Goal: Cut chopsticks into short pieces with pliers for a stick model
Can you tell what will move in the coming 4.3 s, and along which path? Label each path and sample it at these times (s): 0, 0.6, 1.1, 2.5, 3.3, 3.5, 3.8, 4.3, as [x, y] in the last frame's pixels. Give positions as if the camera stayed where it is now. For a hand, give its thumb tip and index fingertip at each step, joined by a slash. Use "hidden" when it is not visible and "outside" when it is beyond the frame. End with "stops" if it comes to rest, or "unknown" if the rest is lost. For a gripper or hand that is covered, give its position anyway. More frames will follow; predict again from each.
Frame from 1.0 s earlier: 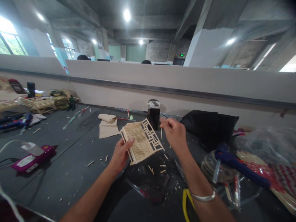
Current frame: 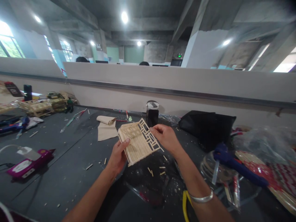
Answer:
wooden stick model bed: [139, 142] [141, 146] [142, 153] [139, 145] [139, 145] [140, 148] [141, 148] [140, 141]
left hand: [130, 140]/[134, 134] [131, 142]/[136, 139] [133, 142]/[138, 140] [142, 151]/[140, 143] [138, 146]/[139, 141] [141, 148]/[140, 141] [143, 150]/[142, 142] [129, 139]/[134, 143]
right hand: [151, 128]/[151, 133] [160, 121]/[158, 127] [155, 125]/[153, 126] [139, 136]/[138, 138] [141, 132]/[141, 134] [140, 134]/[139, 133] [141, 135]/[140, 137] [174, 119]/[179, 136]

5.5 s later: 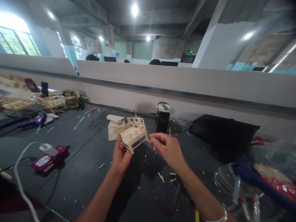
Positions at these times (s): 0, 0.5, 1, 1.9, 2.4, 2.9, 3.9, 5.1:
wooden stick model bed: [132, 134] [131, 133] [133, 133] [138, 138] [142, 139] [139, 143] [133, 150] [131, 145]
left hand: [122, 135]/[128, 130] [122, 134]/[126, 129] [126, 136]/[128, 129] [142, 144]/[140, 139] [141, 144]/[140, 139] unknown
right hand: [152, 139]/[150, 138] [148, 142]/[143, 140] [154, 143]/[155, 148] [142, 128]/[142, 127] [157, 120]/[155, 121] [158, 132]/[155, 126] [159, 131]/[156, 136] [147, 140]/[145, 134]

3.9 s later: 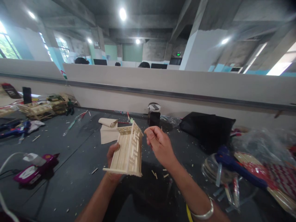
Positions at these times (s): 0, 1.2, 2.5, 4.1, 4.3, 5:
left hand: [118, 143]/[128, 141] [116, 142]/[125, 136] [116, 143]/[122, 141] stops
right hand: [148, 130]/[145, 135] [138, 139]/[136, 134] [159, 124]/[159, 122] [136, 158]/[134, 152] [130, 166]/[128, 163] [166, 151]/[160, 154]

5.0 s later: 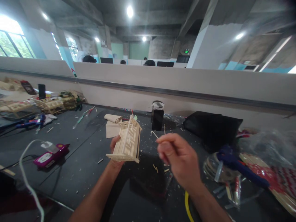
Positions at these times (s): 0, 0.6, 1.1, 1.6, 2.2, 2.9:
wooden stick model bed: [127, 141] [128, 142] [128, 143] [127, 142] [130, 144] [117, 146]
left hand: [120, 137]/[127, 133] [121, 137]/[128, 134] [121, 137]/[128, 136] [121, 136]/[127, 135] [123, 137]/[131, 135] [107, 147]/[110, 148]
right hand: [165, 142]/[160, 145] [157, 139]/[160, 149] [152, 129]/[151, 128] [141, 143]/[137, 142] [162, 129]/[163, 144] [162, 151]/[162, 156]

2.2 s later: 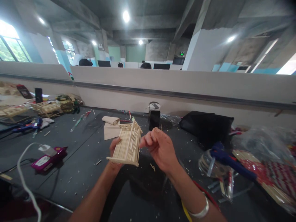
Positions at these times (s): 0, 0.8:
wooden stick model bed: [127, 144] [114, 146]
left hand: [121, 138]/[128, 135] [105, 148]/[107, 148]
right hand: [156, 128]/[157, 142] [158, 150]/[158, 155]

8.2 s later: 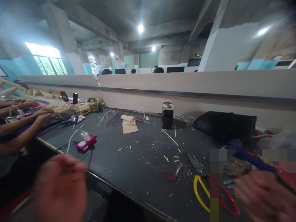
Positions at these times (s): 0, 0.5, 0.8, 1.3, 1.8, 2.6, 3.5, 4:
pliers with yellow and red handles: [208, 185] [208, 185] [208, 185] [208, 185] [204, 180] [230, 198] [228, 197] [236, 205]
clear and red plastic wrapper: [168, 175] [168, 175] [168, 175] [168, 175] [168, 175] [168, 175] [168, 175] [176, 195]
short chopstick offcuts: [172, 158] [172, 158] [172, 158] [172, 158] [172, 158] [190, 160] [195, 167] [194, 169]

